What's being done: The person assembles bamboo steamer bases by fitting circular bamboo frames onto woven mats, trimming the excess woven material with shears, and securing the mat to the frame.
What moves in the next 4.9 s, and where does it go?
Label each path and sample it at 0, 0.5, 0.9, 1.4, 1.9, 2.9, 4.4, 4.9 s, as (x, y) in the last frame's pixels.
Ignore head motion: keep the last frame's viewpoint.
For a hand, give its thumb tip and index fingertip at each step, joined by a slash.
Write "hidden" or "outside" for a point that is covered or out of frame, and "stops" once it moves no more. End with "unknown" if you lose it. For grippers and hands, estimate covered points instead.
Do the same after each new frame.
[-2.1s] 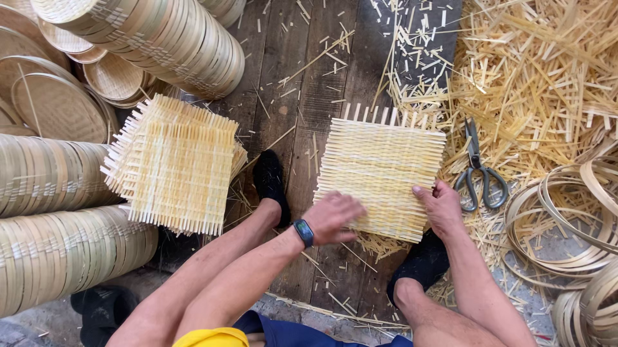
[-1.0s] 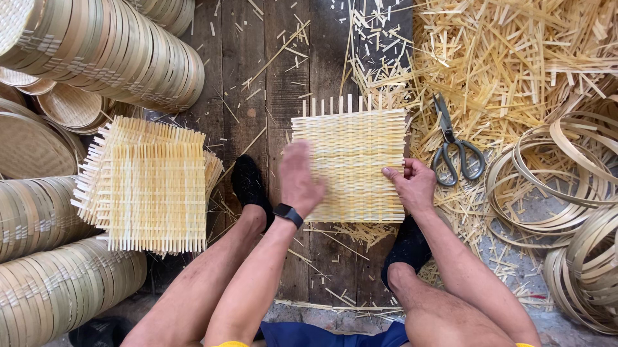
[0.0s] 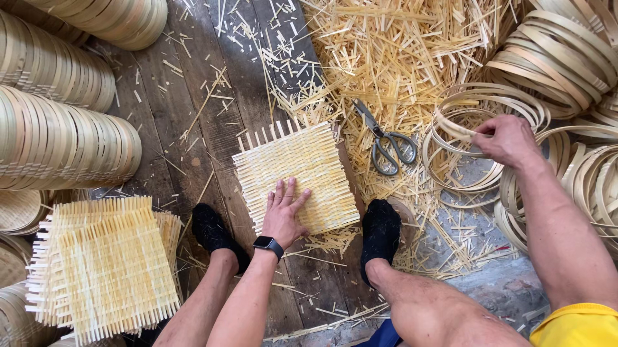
circular bamboo frame: (486, 121) (374, 118) (296, 160) (317, 206) (312, 196) (314, 261) (275, 187) (287, 186)
left hand: (308, 233)/(310, 191) (335, 181)/(322, 158) (237, 176)/(246, 183) (262, 176)/(270, 191) (252, 181)/(263, 196) (273, 177)/(298, 212) (230, 183)/(232, 178) (256, 195)/(250, 192)
right hand: (474, 139)/(476, 136) (373, 177)/(374, 168) (387, 138)/(367, 140) (363, 146)/(381, 171) (369, 139)/(377, 162) (299, 214)/(292, 206) (320, 157)/(328, 153) (328, 167)/(330, 160)

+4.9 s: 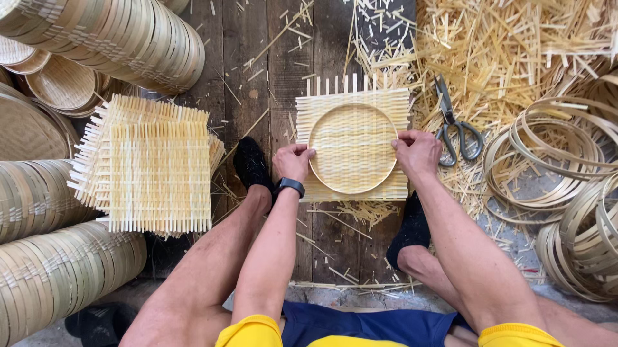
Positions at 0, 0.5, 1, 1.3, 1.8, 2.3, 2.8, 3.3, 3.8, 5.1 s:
left hand: (312, 151)/(306, 146) (310, 149)/(304, 148) (313, 150)/(306, 148) (310, 149)/(304, 146) (332, 128)/(324, 116) (351, 106)/(349, 103) (350, 108)/(351, 105) (351, 103)/(345, 115) (349, 105)/(342, 118) (362, 145)/(349, 103)
right hand: (396, 142)/(399, 136) (395, 144)/(400, 140) (396, 145)/(401, 140) (395, 146)/(401, 142) (327, 194)/(327, 147) (333, 191)/(333, 155) (336, 155)/(340, 141) (362, 108)/(360, 113) (372, 106)/(376, 132) (396, 144)/(405, 117)

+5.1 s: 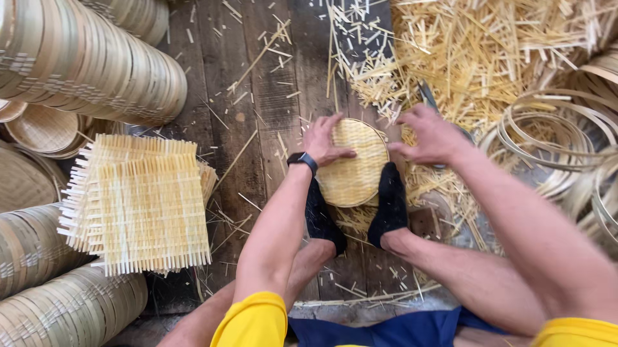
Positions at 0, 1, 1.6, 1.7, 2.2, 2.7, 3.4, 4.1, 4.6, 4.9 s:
square woven bamboo mat: (350, 163) (350, 169) (357, 157) (357, 153) (355, 159) (360, 163) (363, 167) (360, 166) (358, 166) (365, 167)
circular bamboo frame: (350, 163) (350, 169) (357, 157) (358, 153) (355, 159) (361, 163) (364, 167) (360, 166) (358, 166) (365, 167)
dark metal shears: (435, 114) (429, 134) (437, 167) (440, 172) (400, 156) (403, 152) (396, 148) (397, 150) (401, 152) (394, 150)
round wooden mold with handle: hidden (350, 168) (359, 155) (359, 151) (358, 156) (364, 161) (367, 167) (363, 164) (360, 164) (367, 166)
left hand: (355, 154)/(337, 112) (359, 174)/(316, 159) (370, 171)/(339, 128) (372, 173)/(342, 126) (375, 166)/(343, 131) (374, 174)/(356, 134) (369, 188)/(372, 141) (381, 164)/(351, 134) (382, 169)/(364, 134) (384, 181)/(380, 141)
right hand: (389, 151)/(395, 122) (432, 165)/(454, 146) (430, 184)/(447, 187) (431, 177)/(450, 186) (408, 167)/(426, 157) (425, 152)/(432, 153) (412, 153)/(431, 143) (421, 154)/(429, 147) (418, 153)/(429, 150) (420, 153)/(424, 144)

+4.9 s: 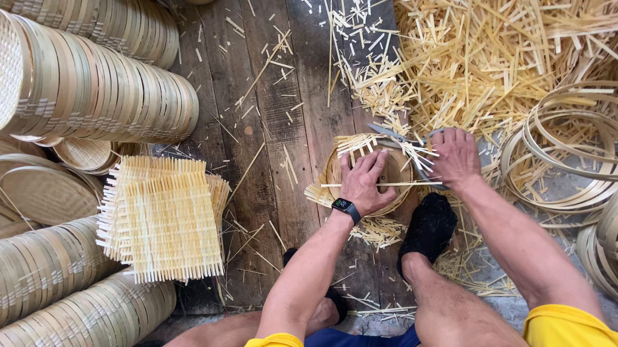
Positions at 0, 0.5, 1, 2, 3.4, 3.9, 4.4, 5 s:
dark metal shears: (413, 150) (410, 150) (415, 150) (416, 150) (414, 148) (417, 148) (437, 137) (467, 173)
left hand: (390, 191)/(384, 150) (380, 199)/(392, 163) (388, 174)/(348, 146) (378, 185)/(350, 143) (386, 199)/(376, 149) (374, 206)/(383, 171) (375, 208)/(385, 176) (379, 201)/(375, 161)
right hand: (438, 155)/(442, 146) (433, 149)/(442, 151) (432, 147)/(441, 153) (432, 149)/(449, 152) (457, 149)/(458, 138) (435, 145)/(446, 151) (441, 142)/(454, 147) (479, 188)/(493, 178)

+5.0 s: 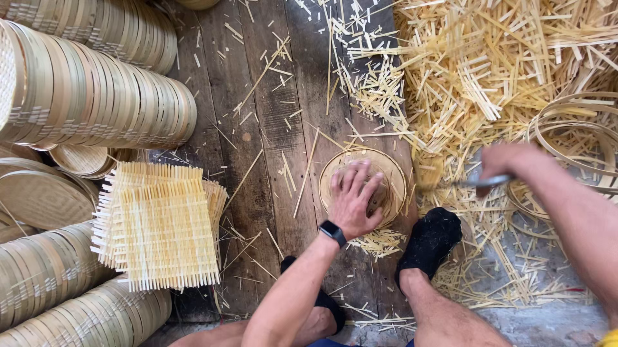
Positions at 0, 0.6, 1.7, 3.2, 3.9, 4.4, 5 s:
square woven bamboo mat: (364, 189) (363, 200) (378, 192) (373, 201) (366, 197) (363, 202) (355, 220)
circular bamboo frame: (364, 189) (363, 200) (378, 192) (373, 201) (366, 197) (363, 202) (355, 220)
dark metal shears: (468, 182) (418, 170) (463, 151) stops
round wooden mold with handle: (366, 189) (368, 197) (368, 195) (373, 192) (371, 177) (372, 177) (386, 198)
left hand: (379, 211)/(374, 171) (371, 221)/(370, 165) (355, 151)/(343, 142) (336, 185)/(329, 180) (353, 204)/(355, 198) (353, 204)/(352, 199) (352, 197)/(353, 179)
right hand: (481, 197)/(495, 187) (424, 184)/(450, 167) (411, 179)/(418, 171) (409, 188)/(416, 184) (405, 194)/(405, 197) (407, 198)/(408, 195) (429, 166)/(424, 158)

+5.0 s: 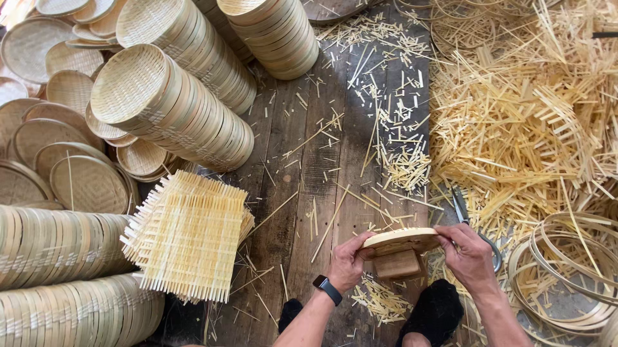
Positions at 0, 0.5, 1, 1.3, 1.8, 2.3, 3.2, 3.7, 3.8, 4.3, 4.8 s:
square woven bamboo mat: (400, 238) (407, 236) (402, 232) (402, 232) (356, 261) (386, 70) stops
circular bamboo frame: (400, 238) (407, 236) (402, 232) (402, 232) (356, 261) (386, 70) stops
round wooden mold with handle: (398, 256) (406, 256) (405, 251) (400, 254) (419, 253) (410, 243) (389, 234) hidden hidden hidden hidden
square woven bamboo mat: (196, 241) (196, 241) (196, 241) (196, 241) (196, 241) (196, 241) (199, 229) (381, 245) (380, 244) (383, 236) (388, 236)
left hand: (368, 249)/(374, 233) (380, 252)/(381, 234) (389, 240)/(387, 229) (385, 235)/(385, 229) (317, 253)/(321, 255) (379, 228)/(387, 236) (220, 222)/(218, 212) (380, 310)/(392, 285) (381, 291)/(377, 259) (341, 238)/(336, 231) (344, 225)/(318, 207)
right hand: (438, 238)/(435, 230) (435, 249)/(455, 223) (403, 255)/(402, 246) (404, 254)/(390, 249) (434, 260)/(419, 250) (432, 252)/(414, 238) (427, 266)/(417, 268) (419, 253)/(422, 245) (418, 250)/(422, 241) (424, 241)/(435, 231) (595, 264)/(594, 263)

